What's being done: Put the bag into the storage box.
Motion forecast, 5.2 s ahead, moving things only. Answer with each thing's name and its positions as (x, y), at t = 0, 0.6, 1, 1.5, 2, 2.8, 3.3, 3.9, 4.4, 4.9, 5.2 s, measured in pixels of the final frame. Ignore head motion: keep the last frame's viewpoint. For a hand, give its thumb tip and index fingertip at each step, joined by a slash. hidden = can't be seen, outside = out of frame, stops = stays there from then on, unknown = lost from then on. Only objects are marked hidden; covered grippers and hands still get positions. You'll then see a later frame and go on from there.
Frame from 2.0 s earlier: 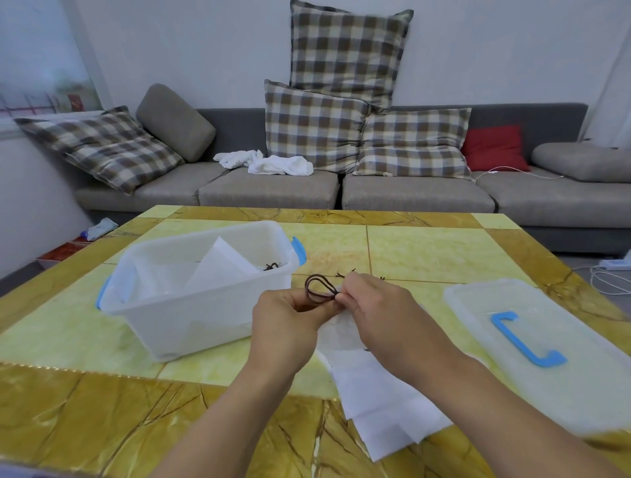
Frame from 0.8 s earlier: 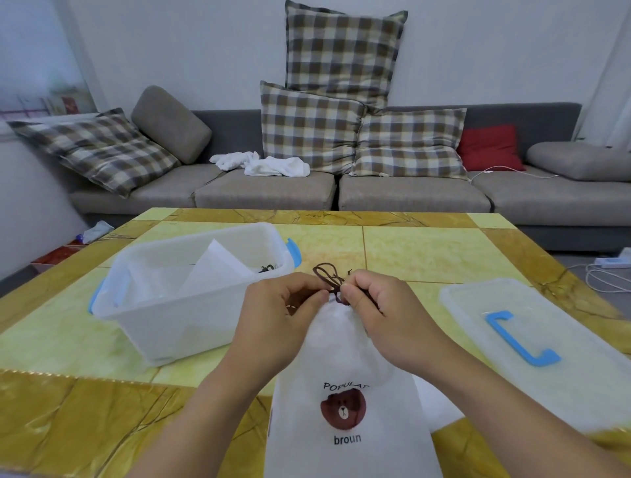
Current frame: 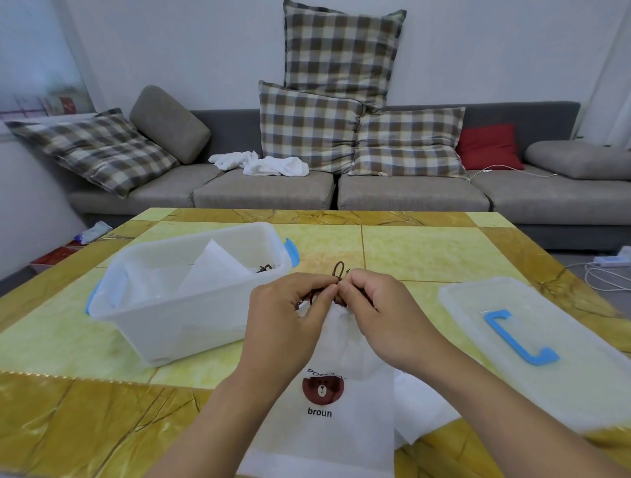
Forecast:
white drawstring bag with brown bear print: (325, 389) (343, 386) (361, 387) (365, 388) (361, 392) (369, 396) (346, 388) (362, 384) (379, 388) (369, 389) (363, 388)
left hand: (332, 288)/(342, 279) (330, 294)/(346, 285) (326, 297)/(334, 311) (346, 282)/(342, 312) (339, 294)/(339, 307) (336, 302)/(345, 303) (330, 299)/(335, 278) (342, 280)/(338, 275) (330, 310)/(331, 298) (319, 311)/(320, 302) (332, 306)/(339, 296)

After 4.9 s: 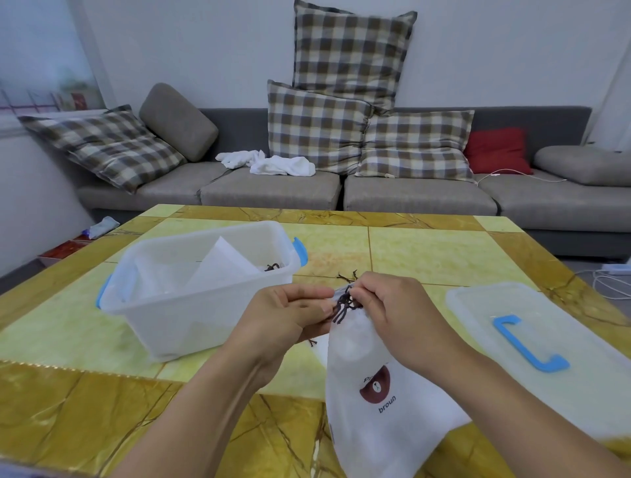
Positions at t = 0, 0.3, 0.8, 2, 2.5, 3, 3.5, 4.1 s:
white drawstring bag with brown bear print: (378, 390) (373, 389) (372, 384) (381, 394) (285, 211) (195, 272) (231, 269) (231, 269)
white drawstring bag with black bow print: hidden hidden hidden (364, 364) (364, 364) (364, 364) (364, 364) (391, 368)
left hand: (328, 311)/(330, 302) (342, 306)/(349, 296) (352, 303)/(359, 294) (308, 288)/(316, 300) (131, 248)/(158, 239) (194, 276)/(192, 294) (181, 280)/(180, 312) (330, 340)/(325, 321)
right hand: (356, 290)/(363, 310) (354, 287)/(358, 307) (352, 288)/(357, 307) (348, 331)/(351, 315) (344, 164)/(328, 166) (218, 256)/(218, 248) (213, 247)/(219, 252) (345, 328)/(343, 303)

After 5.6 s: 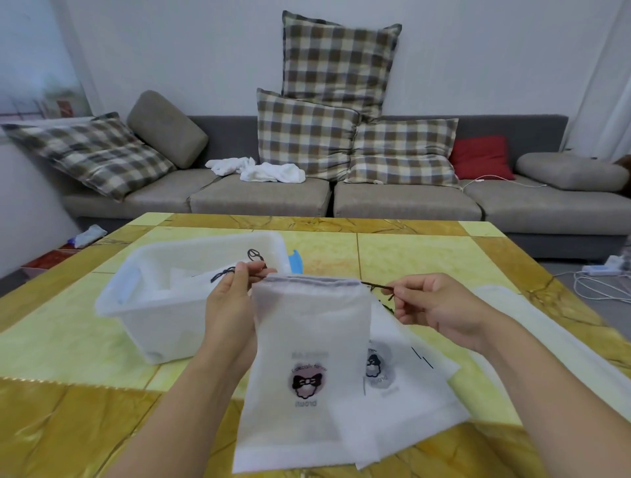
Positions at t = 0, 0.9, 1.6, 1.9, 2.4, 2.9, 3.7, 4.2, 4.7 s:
white drawstring bag with black bow print: (308, 375) (311, 364) (320, 361) (343, 366) (341, 371) (310, 366) (314, 359) (304, 355) (306, 353)
left hand: (243, 263)/(267, 265) (204, 276)/(220, 276) (307, 286)/(309, 289) (334, 279)/(351, 302) (330, 290)/(346, 310) (304, 274)/(328, 277) (307, 268)/(338, 282) (251, 259)/(263, 287) (299, 291)/(277, 272)
right hand: (394, 292)/(385, 298) (415, 265)/(420, 271) (344, 259)/(345, 274) (329, 263)/(327, 267) (338, 281)/(331, 270) (322, 337)/(315, 329) (345, 252)/(317, 298) (365, 259)/(363, 263) (326, 319)/(332, 292)

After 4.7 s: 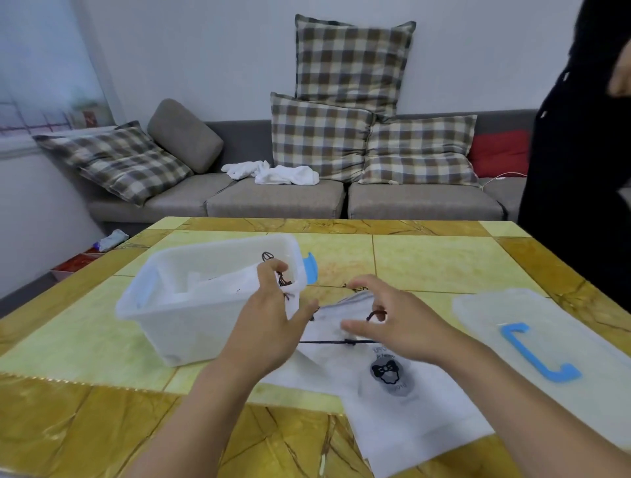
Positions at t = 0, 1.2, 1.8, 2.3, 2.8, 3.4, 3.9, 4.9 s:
white drawstring bag with black bow print: (320, 360) (322, 416) (368, 422) (333, 444) (337, 455) (346, 448) (348, 457) (343, 459)
left hand: (313, 295)/(291, 275) (300, 288)/(311, 317) (320, 309)/(337, 322) (335, 315)/(351, 338) (348, 321)/(359, 345) (349, 326)/(356, 340) (351, 332)/(353, 346) (361, 357)/(360, 354)
right hand: (341, 324)/(347, 296) (328, 306)/(341, 331) (350, 284)/(368, 305) (340, 337)/(353, 329) (343, 334)/(341, 331) (367, 315)/(365, 325) (363, 322)/(368, 329) (350, 329)/(367, 342)

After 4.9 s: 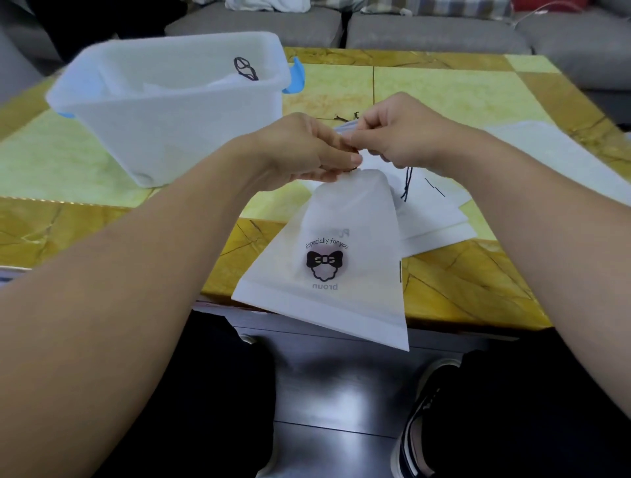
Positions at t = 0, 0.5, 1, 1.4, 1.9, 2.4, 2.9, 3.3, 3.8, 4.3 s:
left hand: (353, 164)/(353, 165) (321, 125)/(346, 155) (330, 116)/(353, 143) (332, 118)/(353, 145) (359, 142)/(351, 149) (340, 141)/(347, 149) (351, 132)/(351, 145) (361, 154)/(351, 166) (344, 149)/(351, 157) (351, 143)/(350, 141)
right hand: (343, 135)/(361, 153) (352, 133)/(352, 151) (345, 156)/(352, 164) (347, 156)/(354, 163) (348, 154)/(354, 164) (356, 159)/(347, 164) (350, 154)/(348, 160) (356, 170)/(354, 176) (355, 167)/(362, 168) (352, 163)/(356, 159)

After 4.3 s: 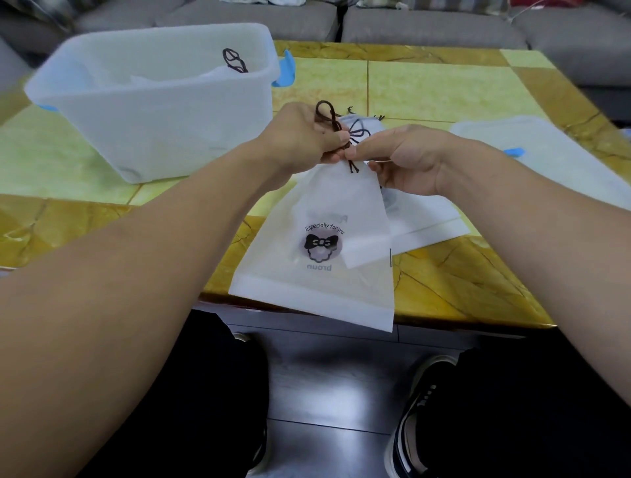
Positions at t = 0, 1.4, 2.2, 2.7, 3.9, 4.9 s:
white drawstring bag with black bow print: (322, 243) (294, 257) (310, 260) (314, 252) (303, 217) (335, 211)
left hand: (342, 138)/(341, 136) (341, 164)/(340, 166) (336, 152)/(338, 154) (347, 140)/(349, 136) (356, 112)/(364, 105) (353, 118)/(361, 104)
right hand: (343, 159)/(348, 154) (356, 171)/(353, 179) (348, 154)/(340, 159) (345, 154)/(347, 147) (366, 117)/(342, 117) (381, 76)/(403, 103)

